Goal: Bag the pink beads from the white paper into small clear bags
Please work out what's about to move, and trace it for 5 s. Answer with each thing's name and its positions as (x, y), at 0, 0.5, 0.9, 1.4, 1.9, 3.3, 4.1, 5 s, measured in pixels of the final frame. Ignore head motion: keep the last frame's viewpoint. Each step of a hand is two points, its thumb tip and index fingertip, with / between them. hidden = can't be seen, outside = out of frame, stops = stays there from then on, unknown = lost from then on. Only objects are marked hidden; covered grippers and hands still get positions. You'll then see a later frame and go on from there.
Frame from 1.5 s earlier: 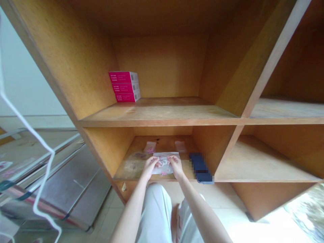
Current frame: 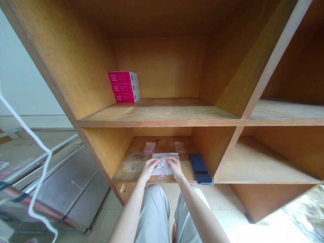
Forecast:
right hand: (167, 158)/(166, 161) (167, 160)/(166, 162) (167, 160)/(166, 162) (166, 161)/(165, 162) (165, 162)/(165, 162) (164, 164)/(164, 164) stops

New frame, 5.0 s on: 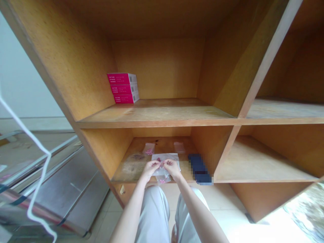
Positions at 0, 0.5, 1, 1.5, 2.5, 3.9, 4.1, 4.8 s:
small clear bag with pink beads: (163, 173) (163, 172) (162, 169) (163, 167) (163, 166) (161, 159) (162, 159) (154, 148)
left hand: (161, 164)/(161, 165) (160, 163)/(160, 164) (158, 161)/(159, 163) (158, 160)/(159, 162) (157, 161)/(159, 163) (159, 161)/(156, 162) (159, 162)/(158, 162) (153, 151)/(152, 150)
right hand: (163, 165)/(163, 165) (165, 162)/(164, 163) (168, 161)/(166, 163) (169, 160)/(167, 160) (168, 159)/(167, 159) stops

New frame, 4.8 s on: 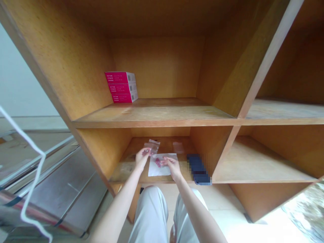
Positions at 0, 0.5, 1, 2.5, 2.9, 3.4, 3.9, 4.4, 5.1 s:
small clear zip bag: (178, 147) (178, 147) (178, 147) (178, 147) (177, 146) (175, 143) (168, 154) (166, 156) (163, 162)
left hand: (151, 151)/(151, 150) (147, 148)/(148, 145) (147, 148)/(146, 147) (152, 161)/(151, 156) (153, 161)/(151, 157) (152, 161)/(150, 156) (152, 159)/(151, 157) (157, 158)/(156, 155) (159, 159)/(162, 161)
right hand: (165, 159)/(163, 158) (165, 159)/(163, 158) (166, 158)/(164, 158) (176, 152)/(180, 146) (176, 152)/(180, 146) (179, 147)/(178, 144) (166, 159)/(167, 159) (166, 160)/(166, 160) (167, 161)/(165, 163)

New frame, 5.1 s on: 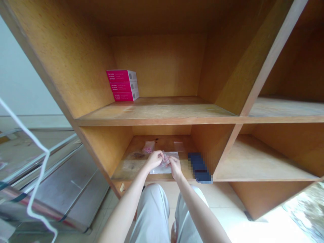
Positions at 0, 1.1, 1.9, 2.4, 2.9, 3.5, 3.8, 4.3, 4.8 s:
left hand: (161, 157)/(164, 159) (163, 158)/(164, 160) (163, 158)/(163, 159) (163, 158)/(163, 160) (164, 159)/(163, 160) (164, 159)/(164, 160) (164, 158)/(164, 160) (167, 160)/(167, 162) (168, 159)/(169, 158)

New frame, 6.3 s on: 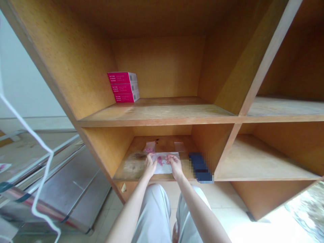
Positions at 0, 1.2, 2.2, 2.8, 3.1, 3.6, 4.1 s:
right hand: (169, 158)/(168, 157) (160, 157)/(159, 158) (162, 166)/(163, 166) (165, 159)/(162, 159) (160, 155)/(158, 156) (162, 157)/(161, 159) (161, 163)/(162, 162)

